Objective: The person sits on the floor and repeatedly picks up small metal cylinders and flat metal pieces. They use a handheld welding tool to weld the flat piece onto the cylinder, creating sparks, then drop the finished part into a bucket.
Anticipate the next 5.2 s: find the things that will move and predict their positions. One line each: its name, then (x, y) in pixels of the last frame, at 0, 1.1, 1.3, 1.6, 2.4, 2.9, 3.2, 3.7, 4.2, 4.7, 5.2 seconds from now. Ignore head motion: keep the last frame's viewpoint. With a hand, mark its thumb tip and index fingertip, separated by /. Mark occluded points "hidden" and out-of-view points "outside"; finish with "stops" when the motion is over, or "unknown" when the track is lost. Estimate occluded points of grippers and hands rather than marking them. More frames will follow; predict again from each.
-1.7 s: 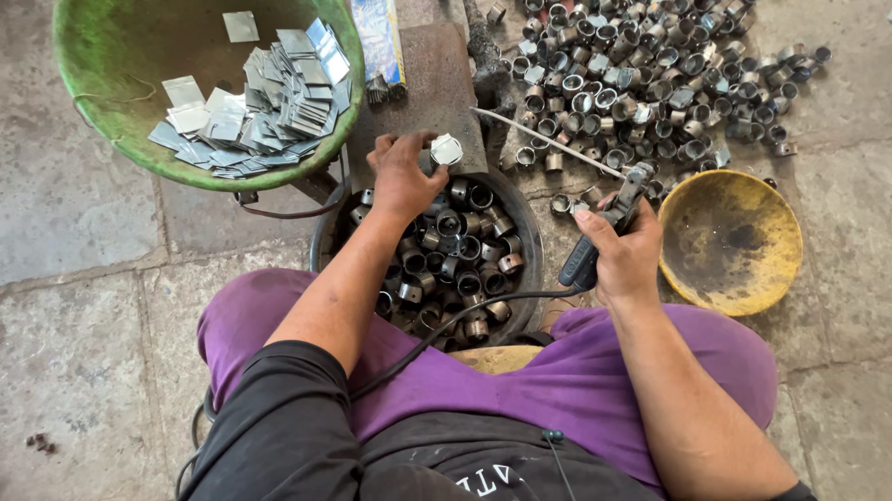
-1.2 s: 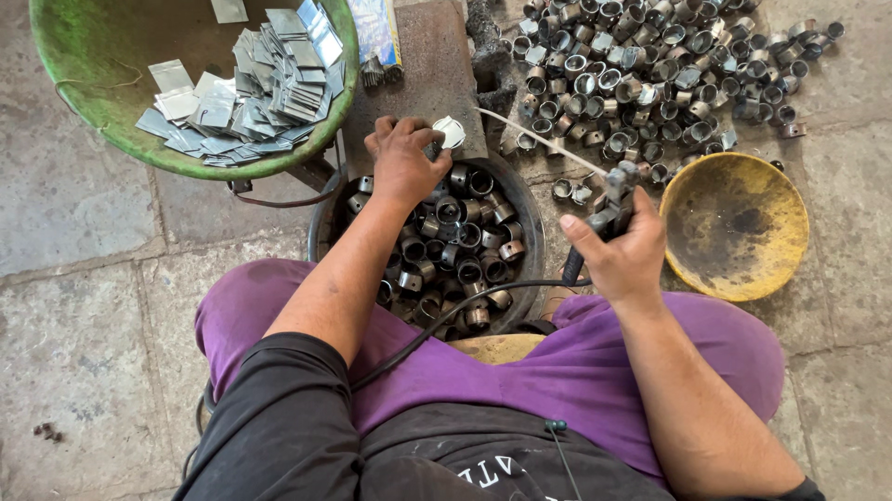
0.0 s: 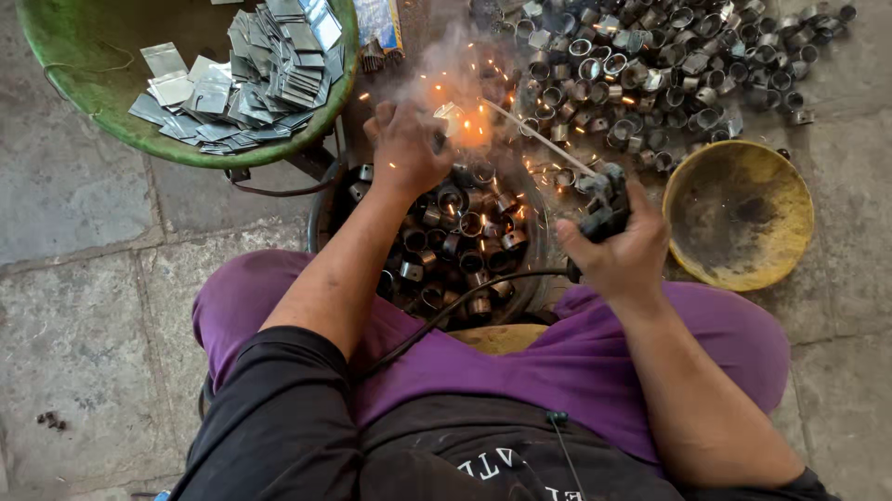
welding electrode holder with rod: (601, 216) (562, 223) (562, 223) (592, 215) (659, 201) (723, 197) (721, 201) (706, 200) (701, 203) (690, 198) (676, 201)
short steel cylinder: hidden hidden hidden hidden hidden hidden hidden (463, 172) (449, 127) stops
left hand: (448, 147)/(441, 138) (386, 92)/(399, 56) (406, 87)/(398, 61) (404, 87)/(402, 61) (456, 115)/(433, 53) (496, 194)/(492, 126) (412, 254)/(406, 236) (457, 190)/(466, 168) (453, 163)/(453, 142) (240, 111)/(200, 96) (246, 103)/(210, 90)
right hand: (563, 221)/(593, 196) (531, 236)/(555, 214) (529, 237)/(554, 216) (553, 219)/(583, 205) (640, 183)/(661, 175) (734, 167)/(736, 168) (739, 168)/(724, 170) (714, 169)/(708, 171) (703, 174)/(710, 173) (692, 169)/(693, 171) (672, 174)/(682, 173)

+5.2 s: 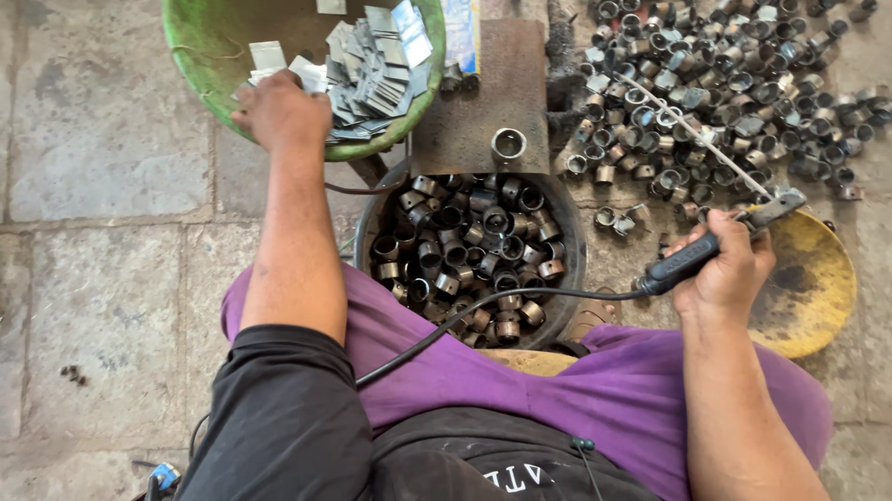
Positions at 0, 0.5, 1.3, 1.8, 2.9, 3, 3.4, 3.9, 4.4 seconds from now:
welding electrode holder with rod: (719, 242) (668, 239) (654, 244) (631, 252) (624, 248) (624, 248) (631, 247) (604, 244) (600, 244)
left hand: (319, 100)/(289, 85) (493, 151)/(493, 118) (493, 158)/(487, 118) (494, 158)/(487, 147) (490, 149)/(481, 143) (490, 149)/(483, 134) (477, 130)/(480, 102) (450, 95)/(451, 70) (452, 94)/(450, 70)
right hand: (719, 215)/(728, 216) (638, 230)/(666, 229) (618, 236)/(647, 232) (591, 254)/(624, 229) (589, 250)/(621, 248) (589, 253)/(620, 242) (593, 244)/(622, 227) (566, 247)/(596, 227) (562, 245)/(595, 233)

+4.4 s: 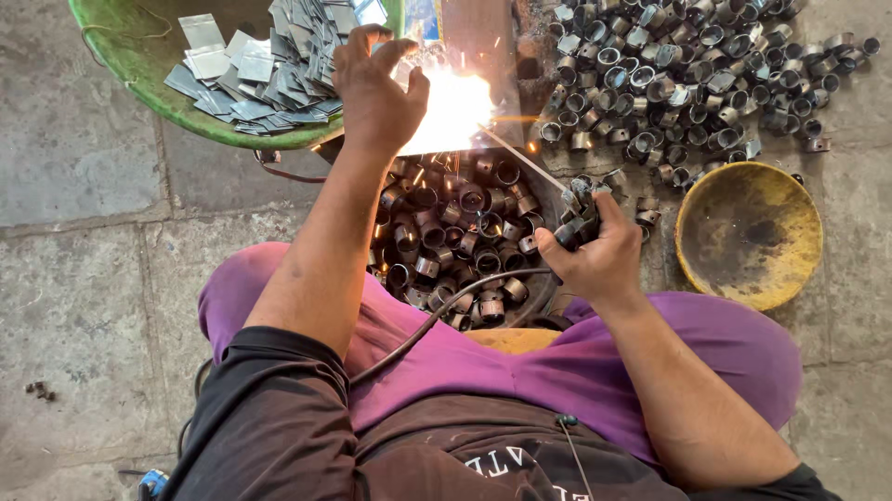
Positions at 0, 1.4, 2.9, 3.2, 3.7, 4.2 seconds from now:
welding electrode holder with rod: (577, 225) (688, 215) (723, 203) (726, 205) (717, 208) (713, 210)
short steel cylinder: hidden hidden (388, 171) (492, 190) (495, 136) (479, 126)
left hand: (416, 75)/(411, 49) (463, 140)/(482, 70) (397, 205)/(397, 202) (481, 208)/(481, 197) (505, 156)/(503, 121) (486, 145)/(476, 111)
right hand: (539, 229)/(572, 215) (678, 191)/(693, 189) (739, 172)/(723, 179) (742, 174)/(721, 177) (723, 176)/(724, 177) (721, 176)/(714, 182)

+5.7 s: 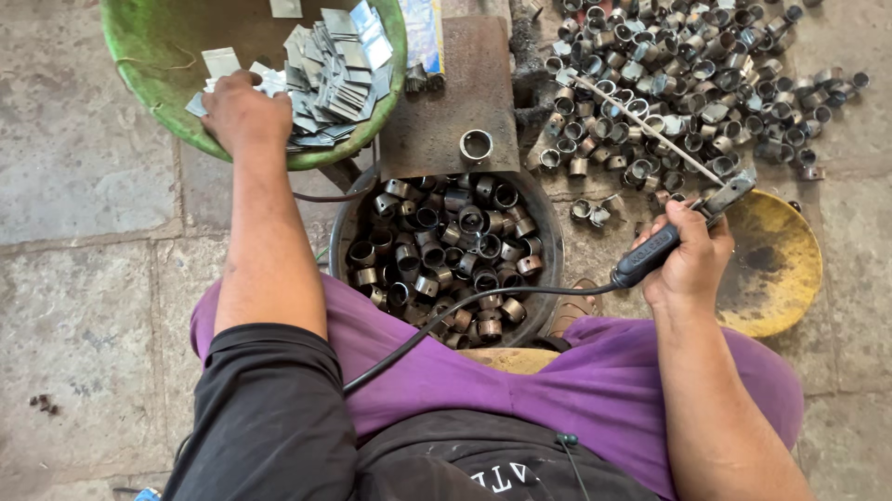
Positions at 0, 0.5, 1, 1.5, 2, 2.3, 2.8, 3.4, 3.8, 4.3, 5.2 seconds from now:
welding electrode holder with rod: (682, 230) (662, 231) (654, 238) (624, 238) (605, 246) (602, 246) (606, 243) (584, 242) (573, 237) (573, 237) (686, 219)
left hand: (281, 100)/(254, 84) (466, 152)/(465, 117) (469, 164)/(462, 120) (472, 163)/(462, 116) (472, 162)/(465, 145) (470, 165)/(466, 146) (460, 163)/(449, 139) (439, 102)/(435, 74) (436, 99)/(431, 72) (437, 98)/(434, 70) (467, 161)/(484, 105)
right hand: (675, 206)/(684, 204) (646, 212)/(662, 209) (633, 222)/(651, 216) (589, 238)/(620, 235) (564, 249)/(594, 229) (564, 249)/(595, 225) (573, 255)/(596, 238) (548, 247)/(578, 226) (535, 241)/(567, 224) (537, 243)/(569, 233) (700, 188)/(695, 192)

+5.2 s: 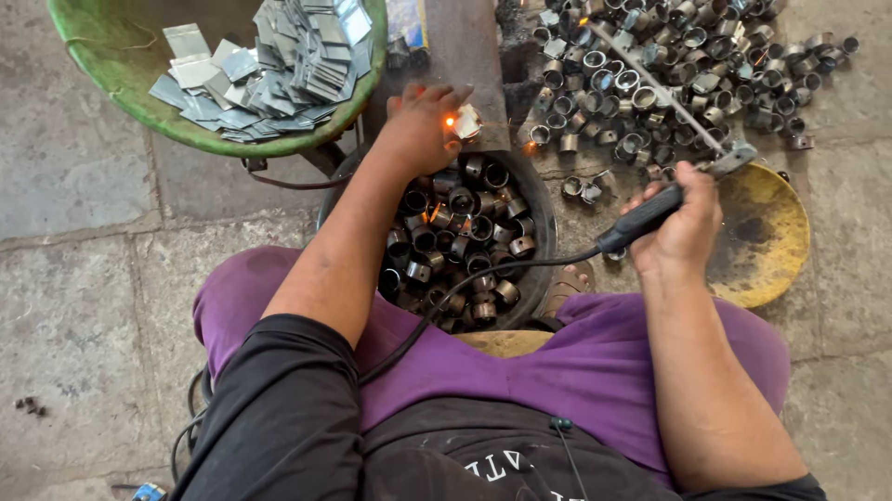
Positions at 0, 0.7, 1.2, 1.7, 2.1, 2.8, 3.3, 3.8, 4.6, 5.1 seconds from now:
welding electrode holder with rod: (673, 199) (674, 203) (712, 198) (695, 198) (708, 202) (698, 201) (691, 202) (680, 205) (630, 222) (642, 200)
short steel cylinder: (463, 128) (481, 120) hidden hidden hidden hidden hidden hidden hidden hidden
small square metal plate: (466, 120) (483, 112) hidden hidden hidden hidden hidden hidden hidden hidden
short steel cylinder: hidden hidden hidden hidden (492, 200) (478, 130) (467, 127) (463, 121) stops
left hand: (451, 145)/(467, 86) (472, 142)/(492, 66) (524, 174)/(522, 108) (446, 247)/(453, 211) (500, 220)/(499, 177) (485, 158)/(473, 132) (477, 152)/(462, 124) (308, 66)/(294, 35) (241, 79)/(223, 59) unknown
right hand: (687, 167)/(681, 171) (684, 171)/(678, 174) (740, 169)/(723, 174) (717, 163)/(699, 171) (730, 168)/(712, 173) (714, 167)/(709, 174) (702, 171)/(701, 174) (679, 177)/(683, 176) (634, 191)/(644, 191) (627, 182)/(634, 183)

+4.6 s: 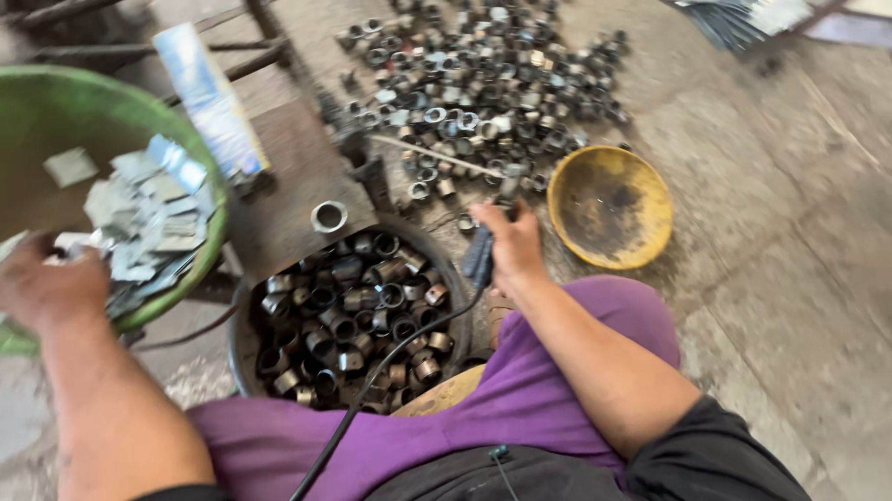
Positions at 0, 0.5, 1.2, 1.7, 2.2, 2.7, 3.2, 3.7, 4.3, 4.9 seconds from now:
welding electrode holder with rod: (491, 234) (486, 214) (463, 213) (418, 216) (431, 221) (427, 222) (417, 229) (416, 227) (403, 233) (390, 236)
short steel cylinder: (329, 217) (329, 217) (329, 217) (329, 217) (296, 203) (296, 194) (298, 192) (294, 194) (290, 196) hidden
small square metal plate: hidden hidden hidden (260, 200) (296, 195) (295, 188) (297, 184) (292, 186) (286, 189) hidden
right hand: (479, 208)/(490, 203) (462, 206)/(475, 202) (441, 208)/(456, 195) (391, 220)/(416, 210) (403, 222)/(418, 202) (397, 231)/(423, 208) (388, 245)/(410, 215) (391, 245)/(414, 224) (374, 252)/(396, 218) (362, 256)/(387, 228)

